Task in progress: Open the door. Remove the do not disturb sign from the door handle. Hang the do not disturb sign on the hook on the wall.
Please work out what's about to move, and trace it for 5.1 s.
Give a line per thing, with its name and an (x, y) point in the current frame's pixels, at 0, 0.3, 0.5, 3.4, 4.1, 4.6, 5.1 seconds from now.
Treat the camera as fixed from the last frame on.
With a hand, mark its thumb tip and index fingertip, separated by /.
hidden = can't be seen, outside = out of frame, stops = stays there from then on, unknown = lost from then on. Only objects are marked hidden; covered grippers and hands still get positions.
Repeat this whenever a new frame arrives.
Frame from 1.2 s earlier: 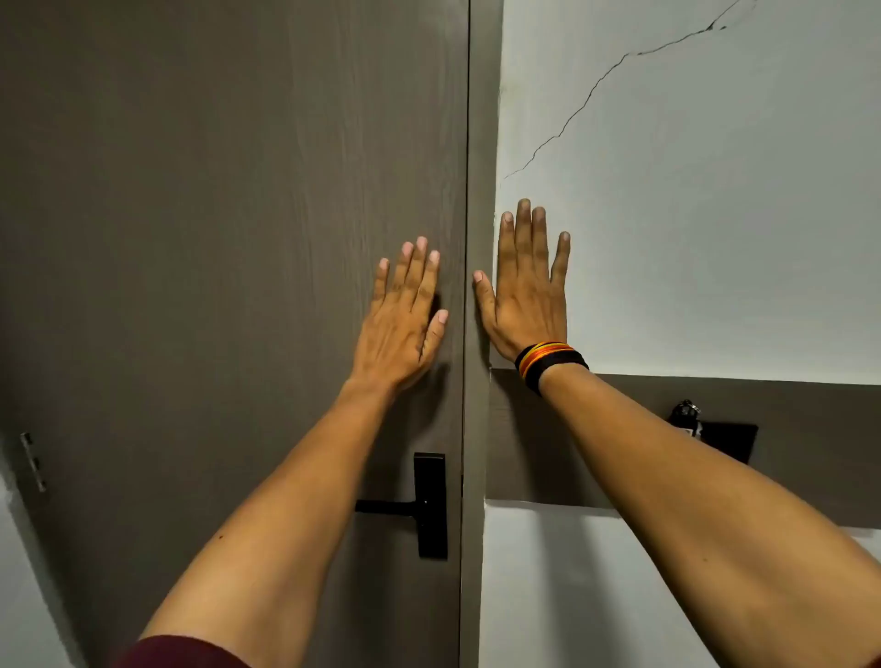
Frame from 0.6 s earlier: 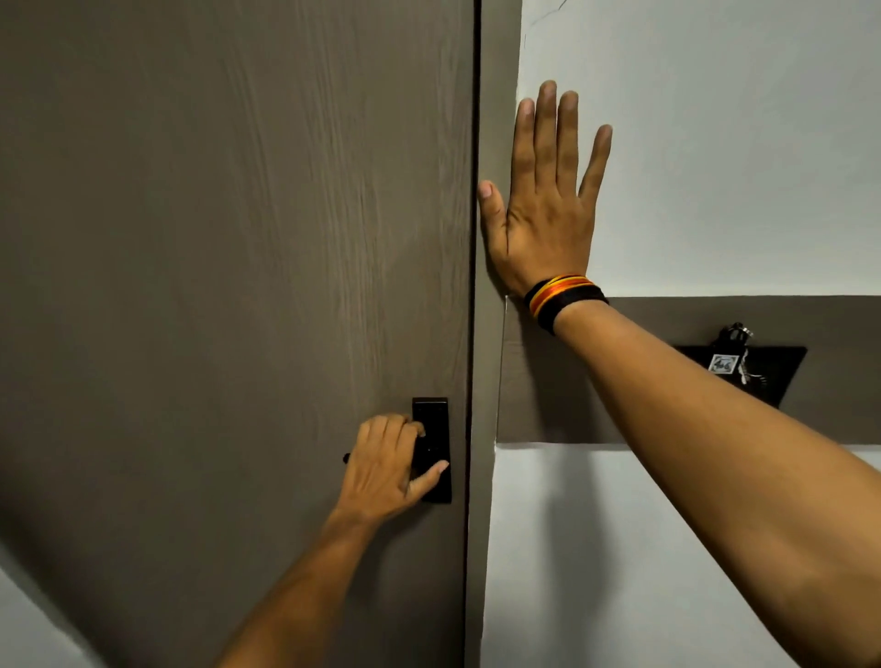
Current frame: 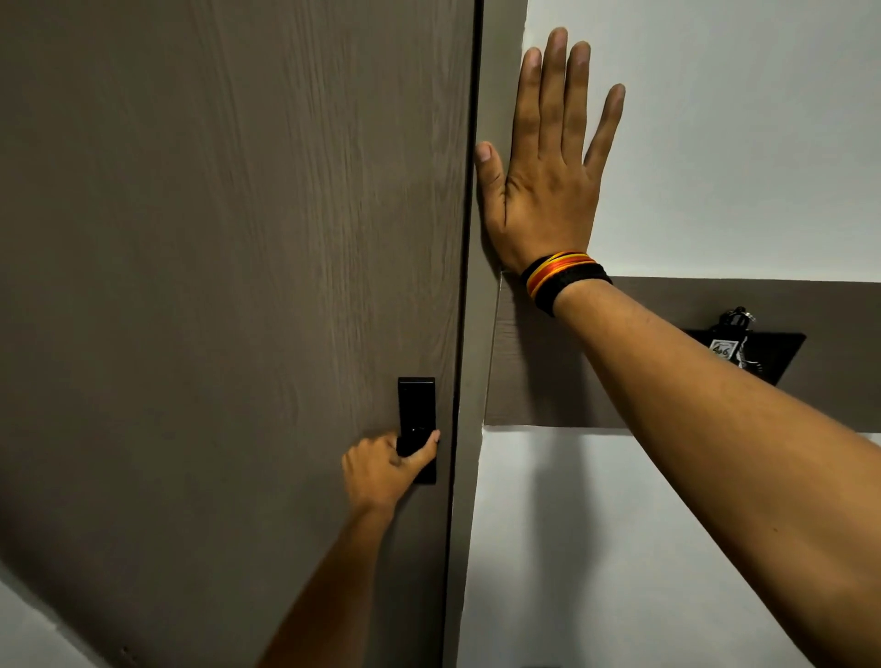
brown wooden door: (248, 303) (252, 308) (239, 324) outside (185, 402) (252, 350) (246, 336)
black lever door handle: (381, 456) (389, 464) (386, 484) outside (348, 594) (384, 489) (386, 467)
white do not disturb sign: hidden hidden hidden (288, 552) (593, 389) (645, 378) (626, 366)
left hand: (438, 431)/(398, 471) (431, 433)/(405, 480) (430, 450)/(406, 495) outside (389, 571)/(332, 603) (420, 470)/(374, 503) (428, 449)/(379, 484)
right hand: (490, 127)/(551, 55) (490, 128)/(551, 57) (489, 130)/(548, 58) (260, 554)/(294, 558) (560, 328)/(583, 361) (612, 328)/(636, 359) (594, 320)/(617, 350)

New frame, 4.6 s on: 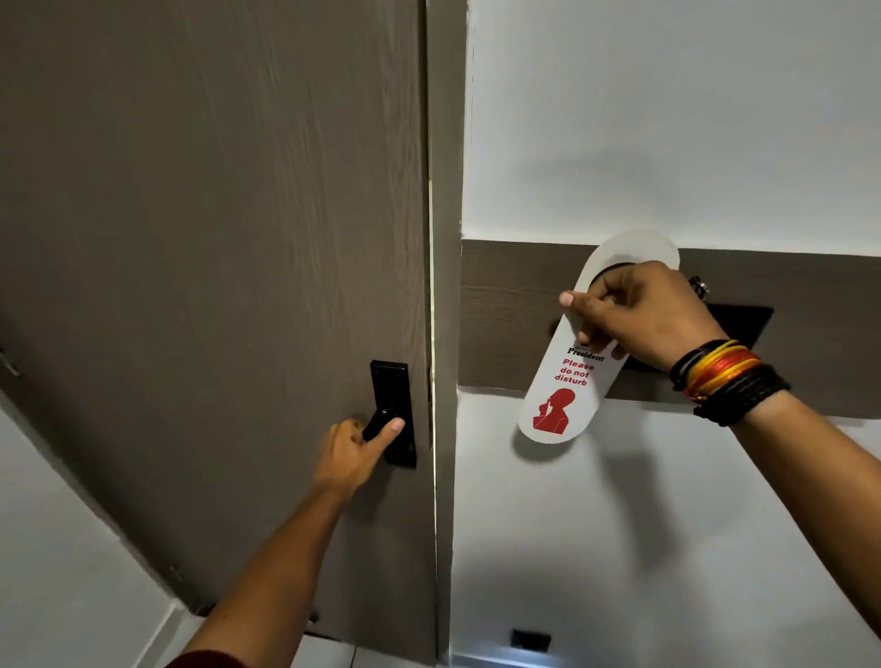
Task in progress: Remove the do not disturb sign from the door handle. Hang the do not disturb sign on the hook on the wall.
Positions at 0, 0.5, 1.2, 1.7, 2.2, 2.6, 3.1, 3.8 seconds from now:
brown wooden door: (248, 303) (245, 292) (255, 291) (245, 288) (179, 287) (179, 287) (179, 287) hidden
black lever door handle: (362, 434) (366, 416) (364, 400) (362, 392) (356, 396) (356, 396) (356, 396) hidden
white do not disturb sign: (589, 342) (571, 329) (554, 321) (532, 333) (505, 344) (518, 325) (859, 441) outside
left hand: (398, 422)/(358, 448) (406, 404)/(365, 432) (413, 396)/(363, 420) (414, 400)/(354, 412) (470, 338)/(476, 341) (475, 326)/(481, 332) (814, 441)/(820, 439) outside
right hand: (560, 293)/(583, 323) (543, 285)/(566, 314) (523, 279)/(545, 309) (495, 288)/(525, 323) (457, 288)/(483, 320) (571, 336)/(570, 339) outside outside

